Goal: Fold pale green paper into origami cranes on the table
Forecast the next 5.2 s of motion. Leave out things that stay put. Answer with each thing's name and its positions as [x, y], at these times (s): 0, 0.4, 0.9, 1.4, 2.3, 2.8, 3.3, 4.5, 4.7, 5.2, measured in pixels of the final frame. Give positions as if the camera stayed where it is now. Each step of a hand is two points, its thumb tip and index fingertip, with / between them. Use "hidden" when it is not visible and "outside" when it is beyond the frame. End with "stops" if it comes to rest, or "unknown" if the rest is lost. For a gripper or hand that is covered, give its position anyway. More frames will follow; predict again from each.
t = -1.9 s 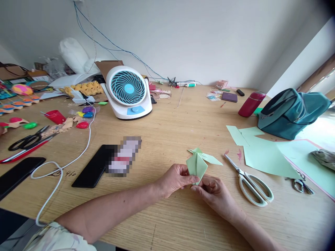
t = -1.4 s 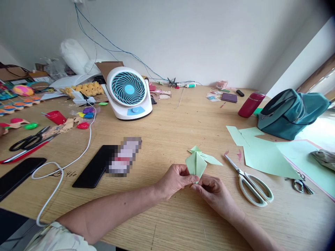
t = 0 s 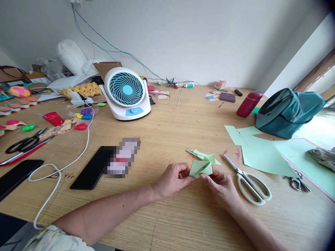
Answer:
pale green folded origami piece: [201, 168] [200, 167] [202, 167] [209, 174] [204, 167] [204, 166] [204, 167] [200, 167] [199, 168] [198, 177]
left hand: [196, 179]/[191, 180] [196, 177]/[187, 180] [195, 178]/[186, 180] [195, 182]/[190, 184] [193, 173]/[189, 175] [190, 171]/[187, 174] [184, 165]/[184, 169] [188, 170]/[192, 164] [188, 169]/[191, 165] [185, 170]/[191, 173]
right hand: [199, 177]/[201, 180] [204, 172]/[210, 185] [207, 170]/[205, 169] [204, 173]/[204, 176] [201, 175]/[199, 172] [203, 171]/[201, 174] [208, 169]/[200, 160] [201, 172]/[200, 161] [203, 171]/[202, 160] [206, 181]/[202, 174]

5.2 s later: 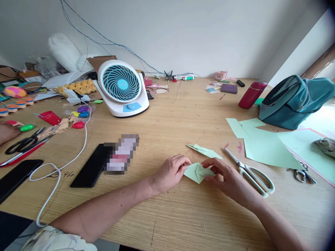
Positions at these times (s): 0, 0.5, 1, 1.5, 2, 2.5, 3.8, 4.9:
pale green folded origami piece: [198, 172] [201, 180] [201, 183] [202, 187] [202, 189] [203, 189] [204, 191] [179, 152]
left hand: [185, 165]/[191, 168] [192, 175]/[197, 177] [193, 183]/[195, 185] [196, 186]/[203, 183] [199, 183]/[198, 185] [197, 183]/[198, 185] [199, 182]/[202, 187] [179, 156]/[177, 157]
right hand: [206, 176]/[202, 169] [207, 179]/[201, 176] [206, 180]/[202, 180] [207, 183]/[205, 185] [206, 182]/[208, 186] [209, 181]/[208, 187] [207, 182]/[208, 187] [215, 160]/[211, 152]

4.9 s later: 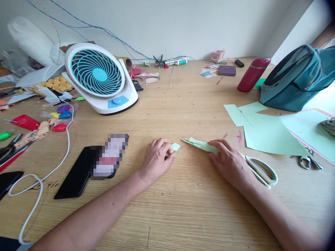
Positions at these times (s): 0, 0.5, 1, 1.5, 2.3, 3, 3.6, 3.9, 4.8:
pale green folded origami piece: [173, 148] [173, 147] [165, 146] stops
pale green folded origami piece: [202, 145] [208, 139] [199, 144] [195, 153] [197, 158] [198, 162] [197, 164] [200, 169] [199, 173]
left hand: [173, 153]/[171, 154] [175, 151]/[174, 154] [201, 155]/[202, 154] [201, 157]/[196, 161] [198, 158]/[194, 164] [202, 164]/[192, 165] [204, 166]/[195, 169] [209, 174]/[196, 173] [207, 174]/[194, 176]
right hand: [212, 154]/[208, 146] [220, 146]/[217, 149] [213, 158]/[206, 156] [202, 166]/[200, 170] [202, 166]/[203, 169] [201, 169]/[204, 173] [200, 169]/[201, 171] [204, 167]/[204, 165] [204, 168]/[207, 169]

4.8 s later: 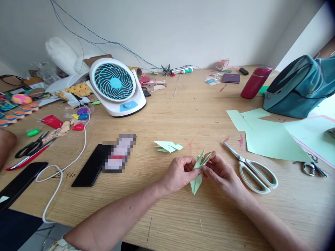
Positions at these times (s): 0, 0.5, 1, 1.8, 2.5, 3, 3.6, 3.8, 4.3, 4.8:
left hand: [206, 173]/[194, 174] [204, 173]/[199, 176] [200, 170]/[195, 171] [196, 171]/[198, 171] [196, 179]/[202, 174] [195, 183]/[202, 176] stops
right hand: [202, 166]/[206, 167] [202, 165]/[204, 167] [203, 165]/[206, 168] [205, 160]/[208, 164] [207, 169]/[209, 172] [210, 170]/[209, 174] [207, 170]/[209, 173] [208, 170]/[209, 173] [214, 170]/[211, 174] [211, 170]/[213, 176]

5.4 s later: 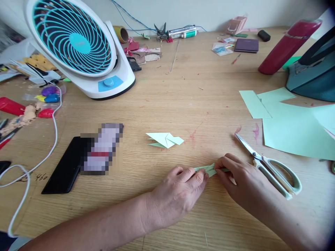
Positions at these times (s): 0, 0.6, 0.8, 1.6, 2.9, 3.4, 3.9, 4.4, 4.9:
left hand: [198, 189]/[207, 176] [197, 188]/[205, 177] [198, 188]/[205, 177] [199, 189]/[204, 179] [200, 188]/[210, 174] [199, 188]/[211, 174] stops
right hand: [219, 168]/[220, 175] [217, 173]/[217, 179] [218, 173]/[217, 180] [221, 184]/[217, 191] [222, 196]/[215, 194] [230, 197]/[226, 206] unknown

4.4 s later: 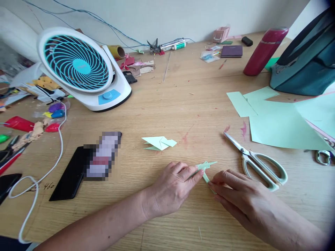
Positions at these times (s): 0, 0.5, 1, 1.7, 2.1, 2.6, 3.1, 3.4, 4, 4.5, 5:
pale green folded origami piece: [202, 167] [201, 167] [201, 168] [205, 168] [203, 167] [193, 170] [197, 186] [199, 183] [197, 179] stops
left hand: [192, 185]/[205, 172] [193, 185]/[204, 173] [192, 187]/[203, 173] [195, 186]/[205, 173] [195, 189]/[205, 173] [195, 188]/[199, 176] [196, 183]/[198, 183] [196, 182]/[198, 183] [191, 169]/[193, 166] [190, 168]/[192, 165] [194, 172]/[191, 170]
right hand: [218, 191]/[212, 197] [218, 189]/[213, 197] [224, 197]/[215, 201] [220, 204]/[214, 204] [218, 204]/[206, 192] [217, 201]/[202, 180] [212, 194]/[200, 177] [206, 195]/[193, 180] [208, 195]/[193, 180] stops

